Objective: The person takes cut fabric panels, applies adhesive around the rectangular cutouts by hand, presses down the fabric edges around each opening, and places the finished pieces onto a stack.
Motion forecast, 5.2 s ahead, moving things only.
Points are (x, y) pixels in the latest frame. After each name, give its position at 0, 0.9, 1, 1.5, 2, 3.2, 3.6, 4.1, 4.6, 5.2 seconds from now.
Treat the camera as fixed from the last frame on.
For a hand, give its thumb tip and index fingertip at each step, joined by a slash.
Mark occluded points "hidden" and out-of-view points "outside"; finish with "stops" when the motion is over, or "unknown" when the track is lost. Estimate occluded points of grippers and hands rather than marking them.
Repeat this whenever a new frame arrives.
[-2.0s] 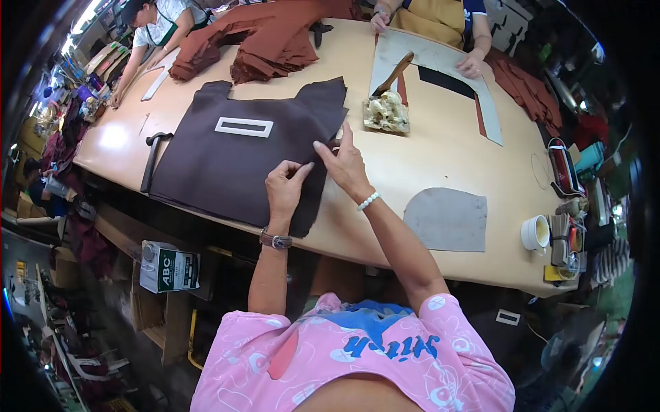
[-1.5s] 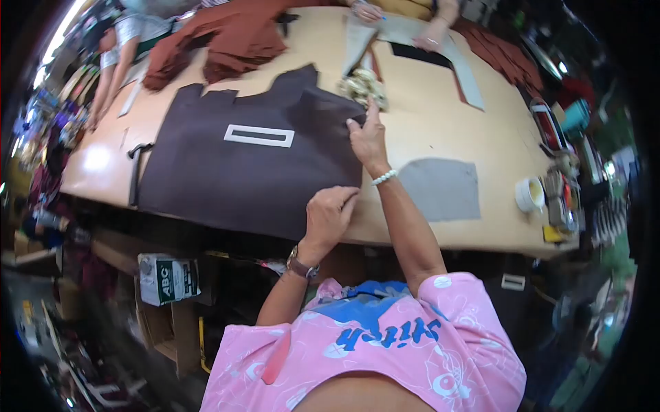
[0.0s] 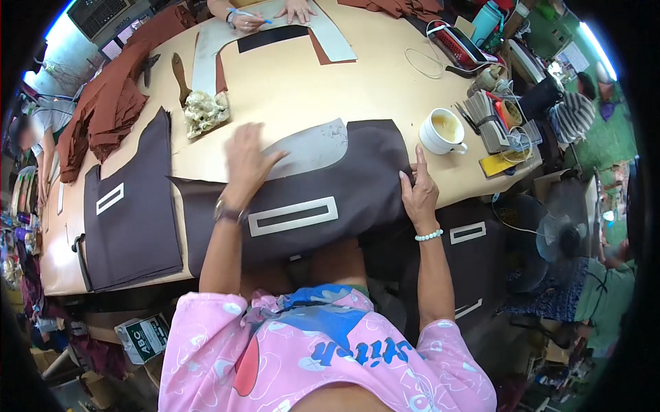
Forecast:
dark brown fabric panel with white rectangular cutout: (299, 235) (298, 203) (303, 203) (315, 212) (313, 212) (304, 212) (294, 217) (283, 222) (275, 226) (286, 224)
left hand: (282, 150)/(259, 125) (208, 167)/(203, 169) (217, 166)/(205, 157) (269, 205)/(249, 169) (268, 201)/(247, 169) unknown
right hand: (401, 173)/(420, 145) (392, 109)/(398, 77) (390, 109)/(398, 79) (434, 144)/(452, 130) (451, 116)/(464, 113) (352, 184)/(344, 160) (354, 178)/(343, 151) (335, 190)/(317, 163) (296, 205)/(276, 180) (321, 189)/(285, 187)

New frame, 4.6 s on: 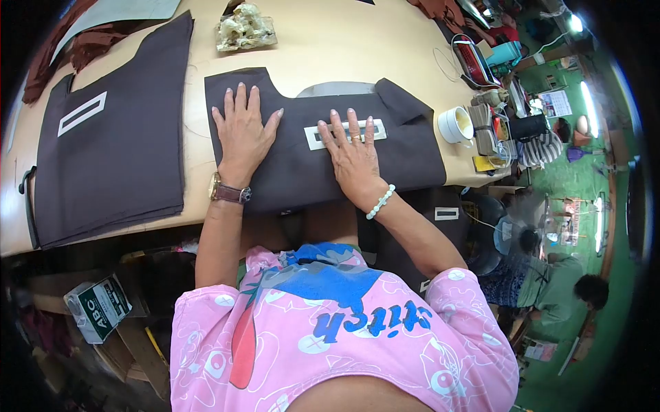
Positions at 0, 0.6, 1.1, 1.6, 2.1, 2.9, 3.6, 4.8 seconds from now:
dark brown fabric panel with white rectangular cutout: (326, 168) (338, 169) (372, 155) (445, 213) (429, 344) (432, 262) (451, 267) (451, 267)
dark brown fabric panel with white rectangular cutout: (107, 144) (107, 144) (107, 144) (107, 144) (107, 144) (107, 144) (107, 144) (91, 149)
left hand: (277, 113)/(252, 88) (264, 110)/(236, 88) (231, 96)/(224, 96) (405, 176)/(427, 156) (437, 310)/(458, 299) (402, 241)/(416, 214) (403, 240)/(410, 209) (156, 109)/(150, 108)
right hand: (337, 152)/(323, 121) (376, 142)/(344, 131) (442, 92)/(453, 73) (486, 222)/(499, 221) (479, 344)/(492, 342) (466, 231)/(484, 233) (476, 228)/(495, 236) (373, 151)/(401, 128)

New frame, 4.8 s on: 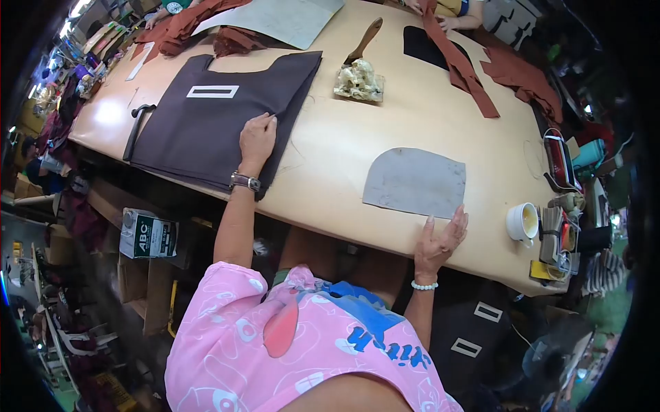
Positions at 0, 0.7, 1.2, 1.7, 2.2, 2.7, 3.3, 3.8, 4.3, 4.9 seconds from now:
dark brown fabric panel with white rectangular cutout: (211, 122) (275, 156) (384, 203) (407, 211) (415, 212) (417, 210) (409, 209) stops
left hand: (273, 119)/(269, 116) (360, 197)/(361, 188) (394, 216)/(397, 191) (384, 204)/(383, 175) (386, 206)/(384, 178) (386, 206)/(384, 177) (386, 209)/(383, 178) (388, 209)/(383, 178) (384, 207)/(381, 174) (381, 199)/(375, 165)
right hand: (432, 219)/(462, 206) (365, 143)/(398, 115) (477, 202)/(505, 181) (495, 191)/(514, 165) (516, 230)/(531, 224) (530, 219)/(536, 224) (486, 224)/(481, 200) (451, 210)/(454, 189) (453, 209)/(459, 185) (438, 209)/(438, 181)

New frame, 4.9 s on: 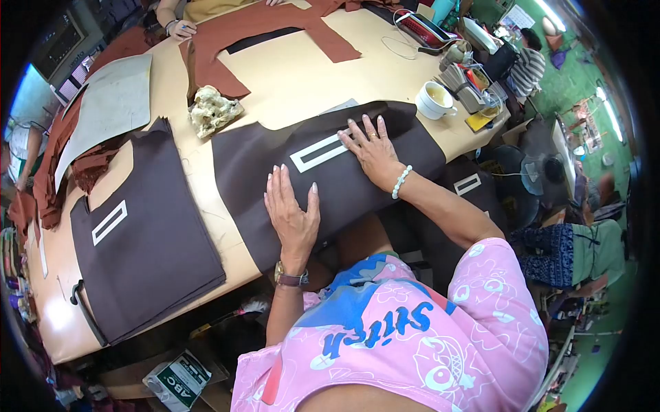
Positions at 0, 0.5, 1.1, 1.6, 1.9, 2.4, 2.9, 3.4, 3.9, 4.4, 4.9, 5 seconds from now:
dark brown fabric panel with white rectangular cutout: (335, 177) (328, 180) (327, 179) (339, 181) (342, 175) (337, 173) (339, 172) (352, 170) (465, 248) (491, 305) (481, 269) (479, 268)
left hand: (311, 188)/(282, 167) (300, 190)/(268, 170) (291, 192)/(259, 174) (284, 189)/(248, 179) (258, 173)/(230, 162) (237, 126)/(204, 109) (226, 127)/(188, 123) (232, 163)/(222, 164) (401, 196)/(409, 172) (468, 278)/(477, 274) (445, 270)/(455, 245) (442, 272)/(452, 243)
right hand: (360, 152)/(341, 131) (334, 166)/(316, 143) (312, 175)/(291, 154) (363, 143)/(342, 117) (407, 114)/(406, 85) (394, 102)/(396, 75) (393, 101)/(394, 75) (411, 105)/(415, 76) (524, 244)/(540, 234) (545, 273)/(551, 269) (518, 216)/(528, 210) (512, 212)/(522, 204)

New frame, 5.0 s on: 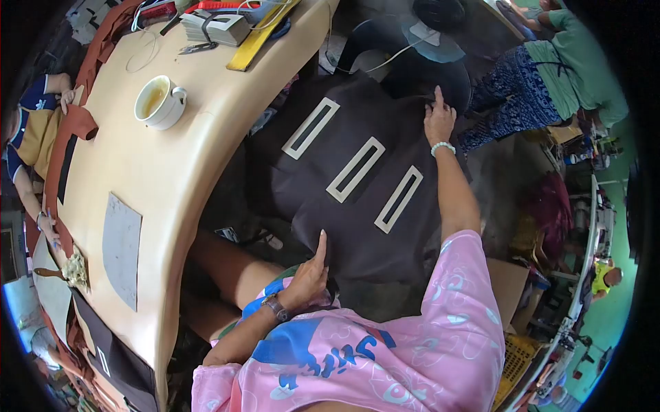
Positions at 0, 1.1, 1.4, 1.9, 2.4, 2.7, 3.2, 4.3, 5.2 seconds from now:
dark brown fabric panel with white rectangular cutout: (397, 225) (398, 222) (361, 259) stops
dark brown fabric panel with white rectangular cutout: (118, 363) (118, 363) (118, 363) (118, 363) (119, 371) (117, 373) (117, 373) (121, 338) (138, 274)
left hand: (325, 270)/(318, 230) (312, 258)/(298, 233) (301, 261)/(293, 230) (119, 339)/(110, 337) (122, 348)/(121, 350) (117, 356)/(115, 354) (115, 357)/(118, 357) (123, 333)/(116, 326) (140, 302)/(121, 294)
right hand: (427, 106)/(437, 87) (375, 95)/(395, 76) (308, 100)/(327, 63) (130, 272)/(105, 255) (135, 263)/(115, 243) (135, 262)/(116, 242) (134, 261)/(115, 241) (106, 250)/(88, 227) (143, 120)/(141, 93)

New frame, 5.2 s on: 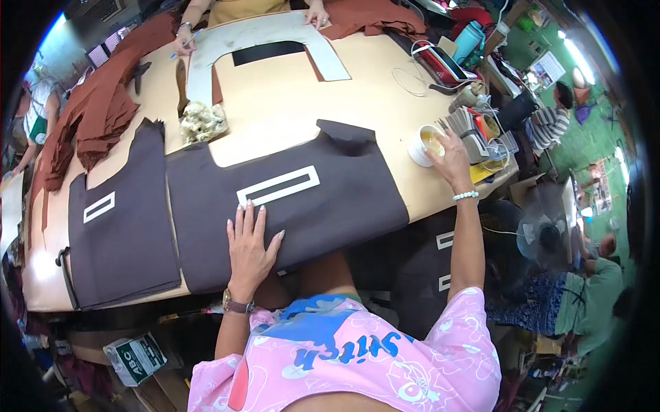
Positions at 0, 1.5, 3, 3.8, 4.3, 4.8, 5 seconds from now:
right hand: (426, 149)/(436, 133) (432, 157)/(428, 150) (319, 192)/(312, 171) (303, 198)/(315, 172) (328, 188)/(312, 163) (291, 202)/(284, 174) (281, 206)/(273, 177)

